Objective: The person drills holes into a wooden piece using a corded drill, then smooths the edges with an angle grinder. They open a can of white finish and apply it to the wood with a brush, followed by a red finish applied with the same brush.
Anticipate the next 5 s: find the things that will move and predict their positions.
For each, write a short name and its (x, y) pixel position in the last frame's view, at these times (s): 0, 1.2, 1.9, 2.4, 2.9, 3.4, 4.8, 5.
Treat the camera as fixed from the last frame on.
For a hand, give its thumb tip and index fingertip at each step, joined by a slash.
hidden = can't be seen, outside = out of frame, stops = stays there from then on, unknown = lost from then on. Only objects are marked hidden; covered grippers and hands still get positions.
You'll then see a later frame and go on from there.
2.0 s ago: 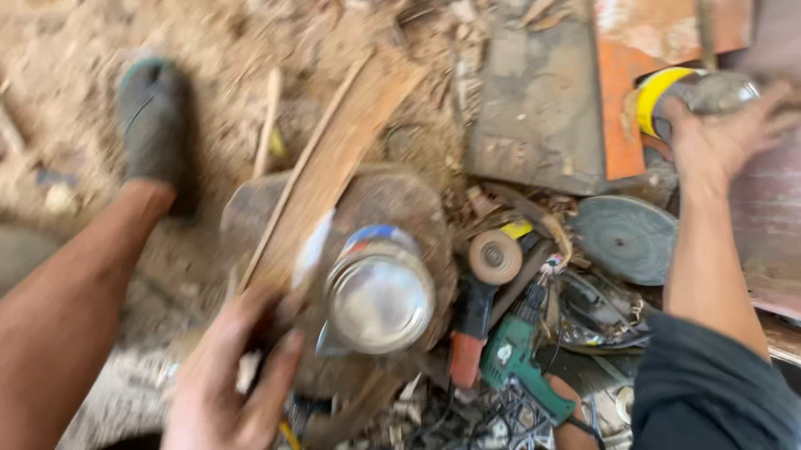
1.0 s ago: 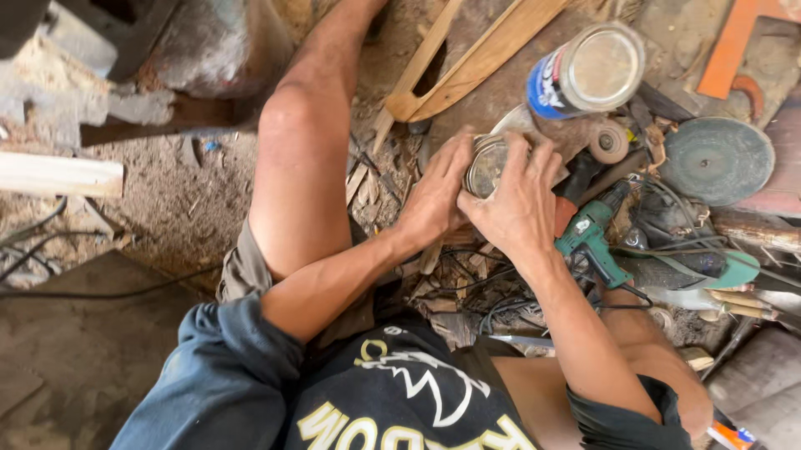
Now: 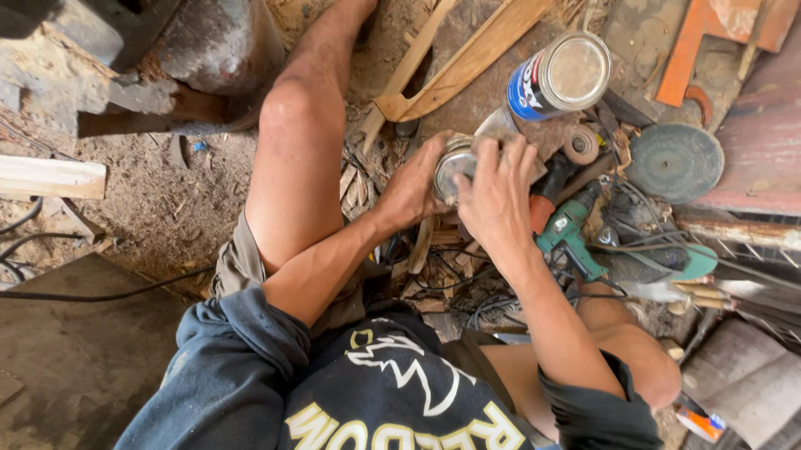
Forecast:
yellow and black epoxy can: (461, 170) (466, 159) (466, 159) (466, 159) (466, 159) (472, 167) (479, 172) (479, 170)
metal lid with cream-coated underside: (461, 174) (534, 151) stops
thin wooden applicator stick: hidden hidden hidden hidden (469, 233) (524, 192) (488, 198) (481, 201)
left hand: (446, 153)/(451, 129) (376, 174)/(384, 169) (371, 223)/(361, 208) (392, 209)/(377, 200) (432, 219)/(425, 215) (478, 206)/(460, 117) (463, 229)/(494, 153) (457, 220)/(493, 149)
right hand: (457, 177)/(480, 148) (534, 183)/(544, 170) (506, 232)/(512, 235) (479, 251)/(480, 236) (466, 237)/(461, 237) (525, 197)/(534, 195) (496, 210)/(498, 204) (485, 208)/(496, 207)

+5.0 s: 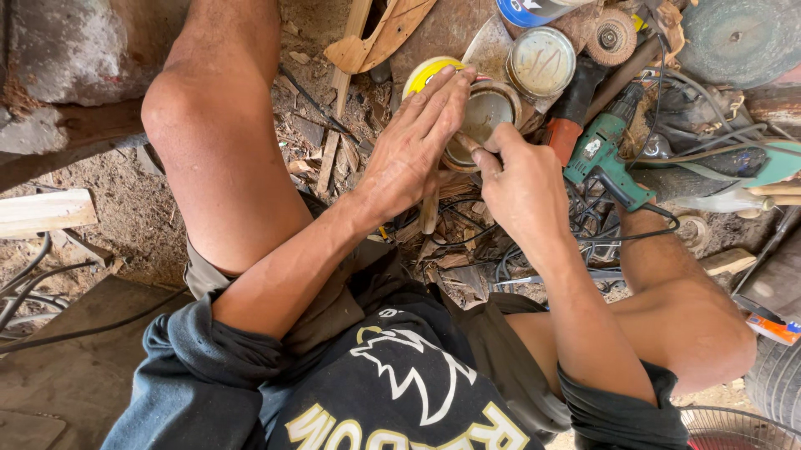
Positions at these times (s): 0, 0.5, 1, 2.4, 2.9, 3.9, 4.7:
yellow and black epoxy can: (461, 110) (458, 112) (450, 109) (442, 108) (440, 83) (438, 90) (438, 90)
blue epoxy can: (541, 9) (541, 9) (541, 9) (541, 9) (541, 9) outside outside
thin wooden applicator stick: (473, 146) (484, 142) (486, 141) (473, 141) (481, 142) (589, 92) outside
left hand: (451, 173)/(470, 81) (452, 167)/(442, 66) (445, 167)/(425, 66) (430, 162)/(415, 57) (445, 138)/(413, 39) outside outside
right hand: (479, 155)/(493, 150) (489, 167)/(503, 156) (503, 152)/(496, 149) (485, 159)/(477, 155) (491, 151)/(474, 149) (563, 117)/(562, 116) outside

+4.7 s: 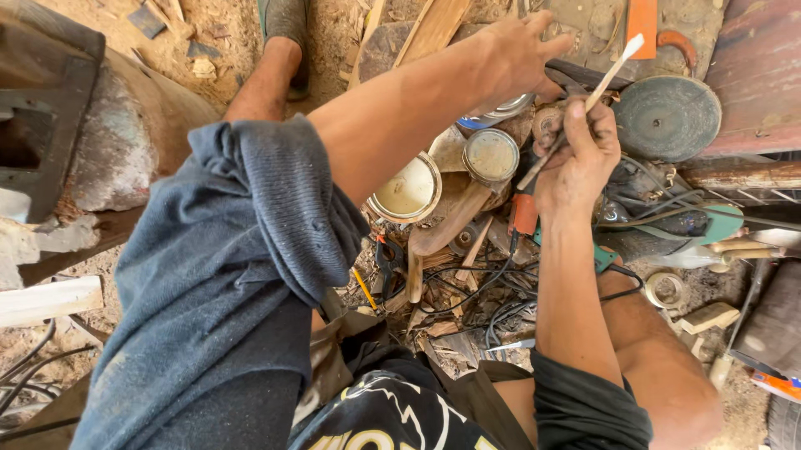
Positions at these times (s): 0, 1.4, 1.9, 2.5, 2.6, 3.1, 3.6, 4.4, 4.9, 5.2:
blue epoxy can: (496, 103) (489, 99) (486, 95) (489, 86) stops
plain silver metal lid: (506, 98) (505, 95) (501, 87) (485, 76) stops
thin wooden applicator stick: (588, 103) (563, 82) (572, 90) (438, 211) (429, 209) (459, 222) (507, 221) (425, 201) (472, 194) (499, 189)
long flat wooden plank: (50, 300) (50, 300) (50, 300) (50, 300) (50, 300) (50, 300) (50, 300) (50, 300) outside outside
left hand: (476, 105)/(547, 102) (471, 121)/(540, 83) (464, 121)/(540, 82) (406, 228)/(364, 157) (407, 225)/(363, 153) (355, 246)/(359, 223) (395, 265)/(398, 241) (76, 302)/(78, 300) outside/(16, 288) (8, 335)/(43, 304)
right hand: (577, 106)/(576, 106) (538, 81)/(535, 85) (547, 70)/(543, 78) (446, 225)/(447, 212) (442, 224)/(434, 206) (462, 233)/(468, 219) (503, 243)/(513, 234) (414, 235)/(427, 235) unknown

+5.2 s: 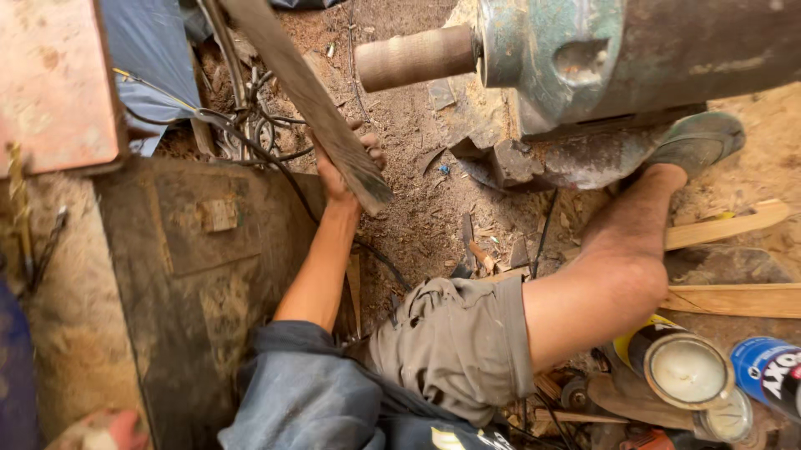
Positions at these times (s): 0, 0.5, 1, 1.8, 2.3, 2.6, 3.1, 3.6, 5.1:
thin wooden applicator stick: outside outside outside (757, 436) (773, 418) (778, 421) (779, 446) outside outside
long flat wooden plank: (300, 87) hidden outside outside outside (800, 364) outside (767, 299) (745, 305)
left hand: (329, 120)/(345, 117) (373, 177)/(365, 80) (764, 401)/outside (682, 388)/(722, 354) (685, 376)/(725, 335) (683, 374)/(719, 332) (699, 358)/(724, 313) (754, 268)/(764, 249) (733, 276)/(735, 270)

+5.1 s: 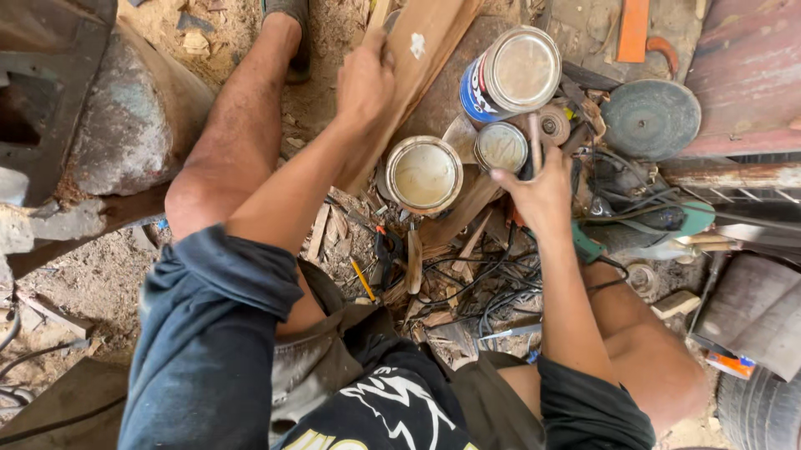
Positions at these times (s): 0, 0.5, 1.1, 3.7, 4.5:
yellow and black epoxy can: (422, 175) (422, 175) (430, 178) (599, 28) (599, 28)
blue epoxy can: (509, 76) (509, 76) (509, 76) (509, 76) (467, 97)
metal lid with cream-coated underside: (501, 148) (527, 165) (435, 172) (629, 5) (629, 5)
plain silver metal lid: (523, 69) (523, 69) (523, 69) (523, 69) (469, 94)
thin wooden applicator stick: (536, 148) (560, 186) (482, 201) (634, 188) (486, 57)
left hand: (386, 50)/(388, 43) (395, 61)/(377, 26) (408, 174)/(414, 151) (601, 22)/outside (493, 139)/(439, 61)
right hand: (496, 174)/(548, 142) (513, 179)/(557, 157) (471, 166)/(461, 175) (600, 186)/(596, 170) (478, 90)/(501, 75)

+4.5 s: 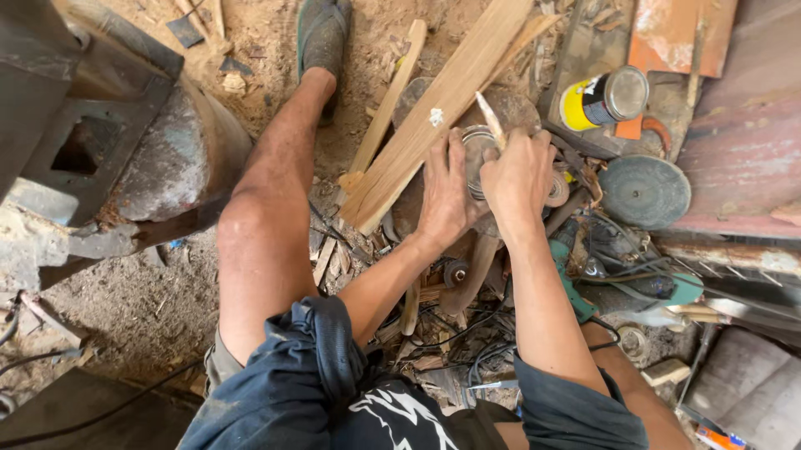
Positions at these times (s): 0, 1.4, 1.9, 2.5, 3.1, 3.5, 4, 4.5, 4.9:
blue epoxy can: (477, 162) (473, 167) (486, 180) (489, 191) (491, 194) (486, 187) (477, 173) stops
plain silver metal lid: (479, 160) (528, 163) (518, 153) (506, 142) stops
thin wooden applicator stick: (497, 129) (553, 158) (541, 194) (501, 203) (482, 212) (492, 214) (497, 208) (510, 215) (514, 214)
left hand: (497, 200)/(455, 129) (484, 213)/(436, 136) (484, 216)/(457, 153) (483, 226)/(467, 167) (481, 230)/(473, 172) (478, 222)/(457, 158) (478, 216)/(445, 151) (477, 212)/(441, 138) (480, 213)/(451, 146)
right hand: (488, 156)/(510, 146) (530, 174)/(545, 164) (540, 218)/(548, 181) (520, 228)/(522, 211) (489, 218)/(499, 217) (495, 234)/(506, 231) (509, 227)/(504, 221) (512, 224)/(505, 217) (517, 221)/(509, 213)

